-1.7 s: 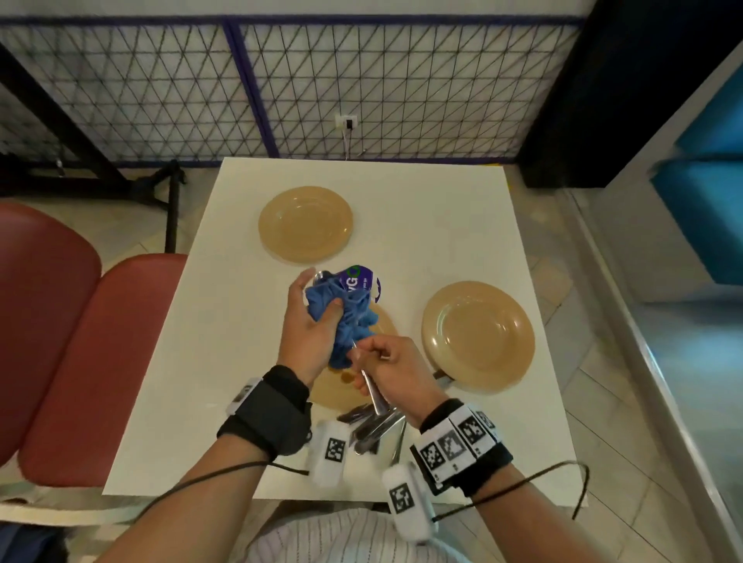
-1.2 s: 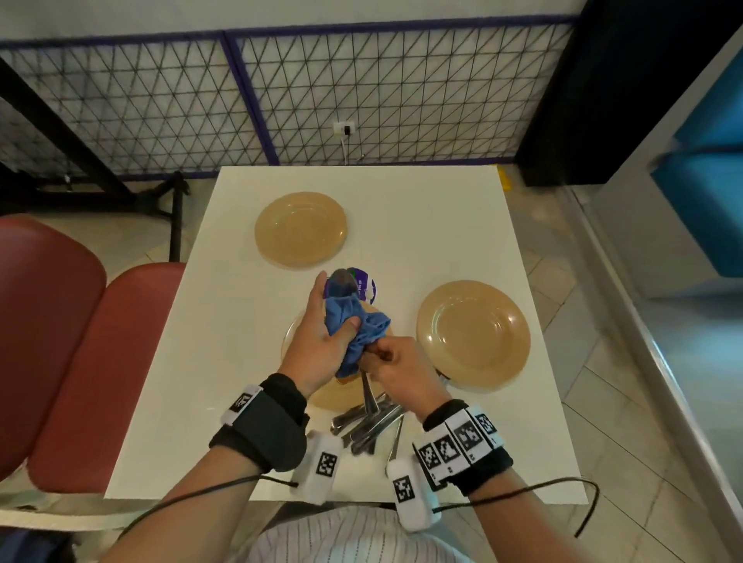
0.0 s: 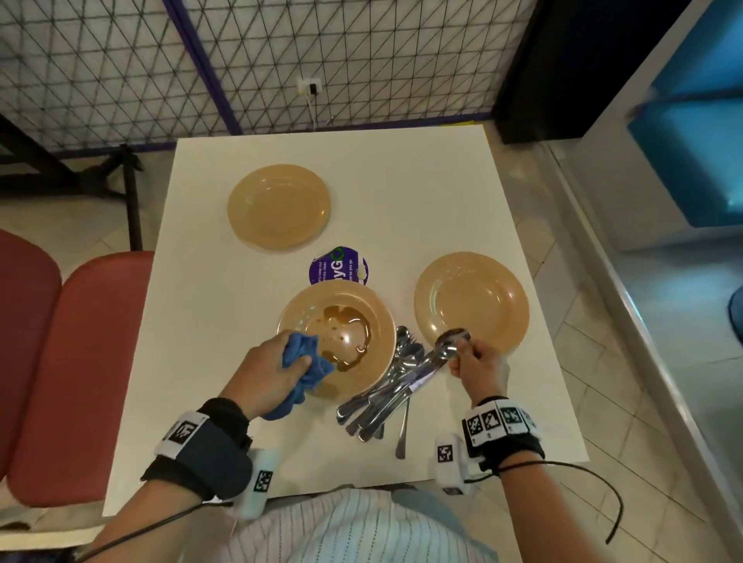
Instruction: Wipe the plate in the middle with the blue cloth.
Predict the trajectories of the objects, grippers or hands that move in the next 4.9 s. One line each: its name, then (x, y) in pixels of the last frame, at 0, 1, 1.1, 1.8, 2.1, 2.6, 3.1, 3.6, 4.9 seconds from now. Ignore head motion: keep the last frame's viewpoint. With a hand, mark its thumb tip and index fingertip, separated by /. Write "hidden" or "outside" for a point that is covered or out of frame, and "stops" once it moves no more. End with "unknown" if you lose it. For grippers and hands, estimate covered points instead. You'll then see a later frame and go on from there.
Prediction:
blue cloth: (301, 369) (305, 335) (302, 337) (276, 322) (329, 300) (291, 303) (299, 315) (347, 325) (305, 255)
tan plate: (337, 337) (327, 332) (326, 333) (301, 339) (287, 326) (319, 320) (343, 308) (350, 293) (340, 321)
left hand: (310, 354)/(314, 337) (309, 351)/(303, 326) (303, 359)/(300, 328) (268, 334)/(270, 314) (338, 322)/(330, 289) (291, 337)/(291, 287) (299, 353)/(312, 306) (346, 359)/(363, 319) (321, 279)/(307, 242)
right hand: (461, 341)/(454, 348) (376, 318)/(382, 298) (374, 317)/(380, 302) (339, 325)/(336, 309) (342, 318)/(333, 302) (369, 300)/(356, 292) (396, 288)/(377, 280) (416, 270)/(393, 266) (386, 296)/(362, 287)

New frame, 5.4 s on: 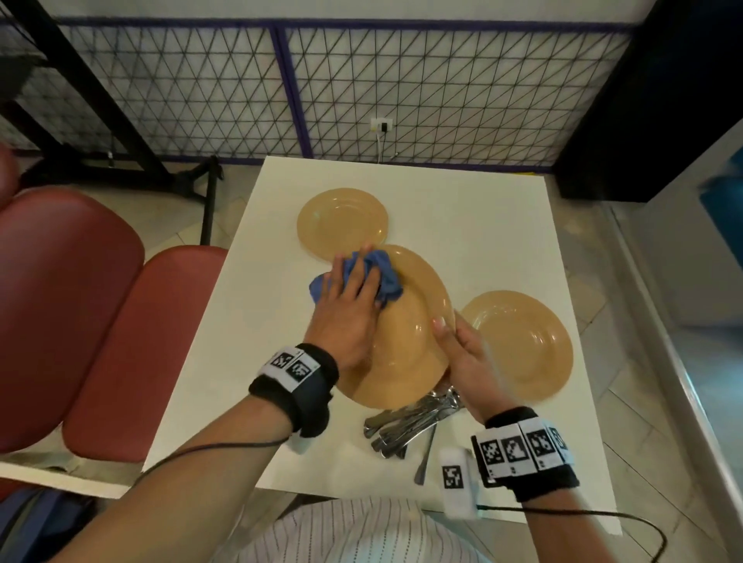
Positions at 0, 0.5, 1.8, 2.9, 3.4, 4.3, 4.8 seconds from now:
blue cloth: (363, 279) (330, 290) (353, 269) (285, 292) (268, 376) (369, 355) (333, 332)
tan plate: (392, 326) (397, 326) (336, 255) (336, 273) (318, 332) (353, 345) (360, 349)
left hand: (377, 302)/(374, 261) (321, 302)/(325, 275) (339, 295)/(360, 278) (293, 315)/(305, 278) (251, 326)/(281, 332) (375, 370)/(374, 343) (333, 375)/(339, 330)
right hand: (438, 318)/(418, 307) (456, 315)/(448, 305) unknown

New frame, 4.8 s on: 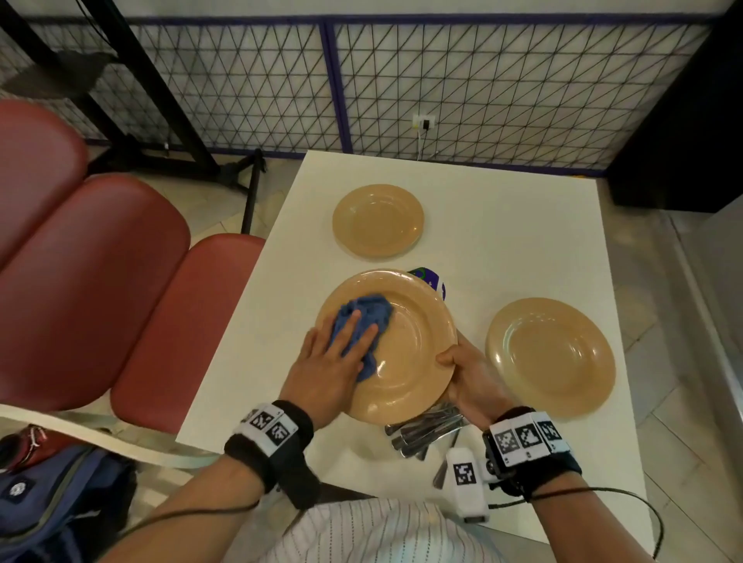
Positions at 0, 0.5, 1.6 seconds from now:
blue cloth: (361, 326) (427, 340) (348, 287)
tan plate: (387, 346) (396, 316) (386, 331)
left hand: (358, 369)/(368, 325) (411, 384)/(432, 336) (351, 329)/(355, 278)
right hand: (437, 354)/(423, 324) (452, 337)/(434, 308) (431, 346)/(414, 311)

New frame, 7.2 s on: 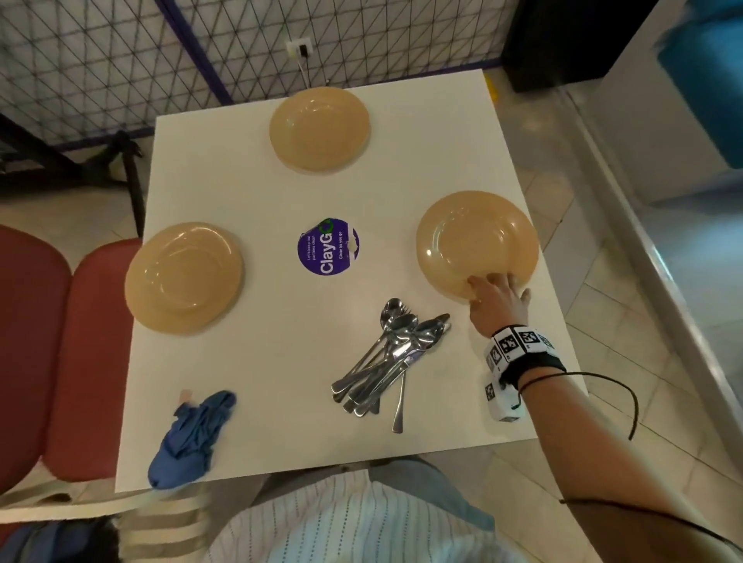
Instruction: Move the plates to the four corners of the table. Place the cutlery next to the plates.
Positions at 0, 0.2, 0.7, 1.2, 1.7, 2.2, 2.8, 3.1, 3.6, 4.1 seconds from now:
metal spoon: (401, 361) (401, 361) (401, 361) (397, 364) (426, 365) (450, 384) (431, 367) (338, 346) (227, 341) (198, 345)
metal table knife: hidden hidden hidden hidden (402, 361) (402, 361) (368, 372) (279, 389) (180, 387) (195, 380)

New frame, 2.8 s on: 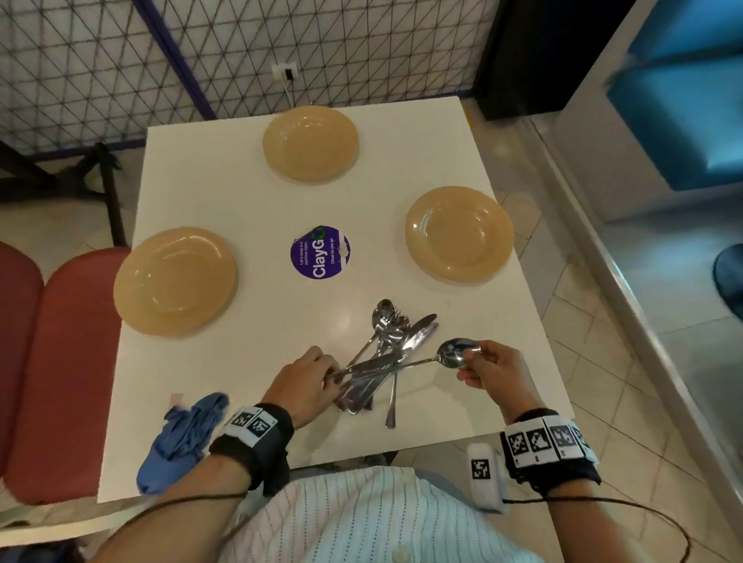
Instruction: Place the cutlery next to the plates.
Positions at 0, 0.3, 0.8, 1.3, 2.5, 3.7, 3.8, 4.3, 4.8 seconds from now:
metal spoon: (423, 361) (334, 343) (224, 341) (194, 347) (166, 347) stops
metal table knife: (362, 368) (275, 387) (172, 389) (187, 383) (185, 374) (177, 374) stops
left hand: (339, 377)/(340, 374) (248, 404)/(258, 388) (139, 405)/(154, 397) (143, 410)/(166, 386) (149, 400)/(170, 375) unknown
right hand: (468, 356)/(459, 351) (387, 332)/(379, 329) (272, 333)/(263, 334) (235, 341)/(235, 342) (221, 343)/(222, 342) unknown

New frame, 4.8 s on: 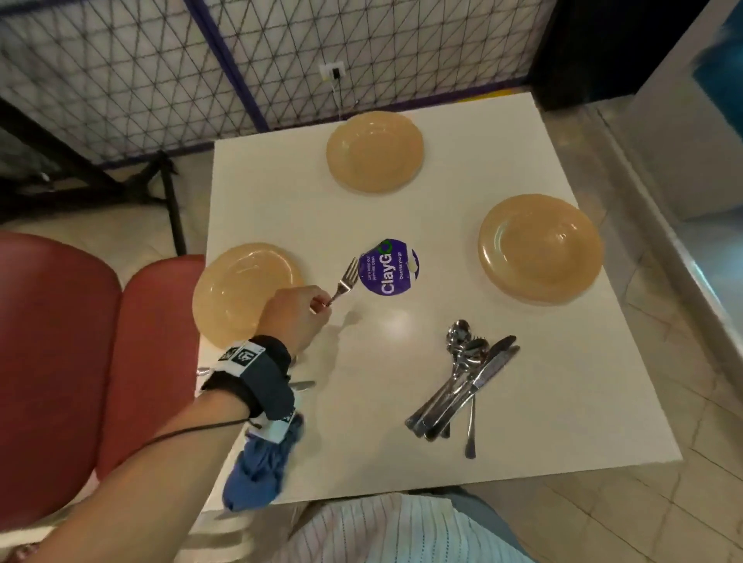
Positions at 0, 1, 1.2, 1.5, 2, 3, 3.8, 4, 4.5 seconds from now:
metal spoon: (448, 385) (448, 385) (448, 385) (448, 385) (448, 385) (457, 377) (417, 382) (399, 373) (343, 311)
metal table knife: (474, 390) (474, 390) (474, 390) (474, 390) (474, 390) (482, 381) (503, 384) (506, 374) (463, 321)

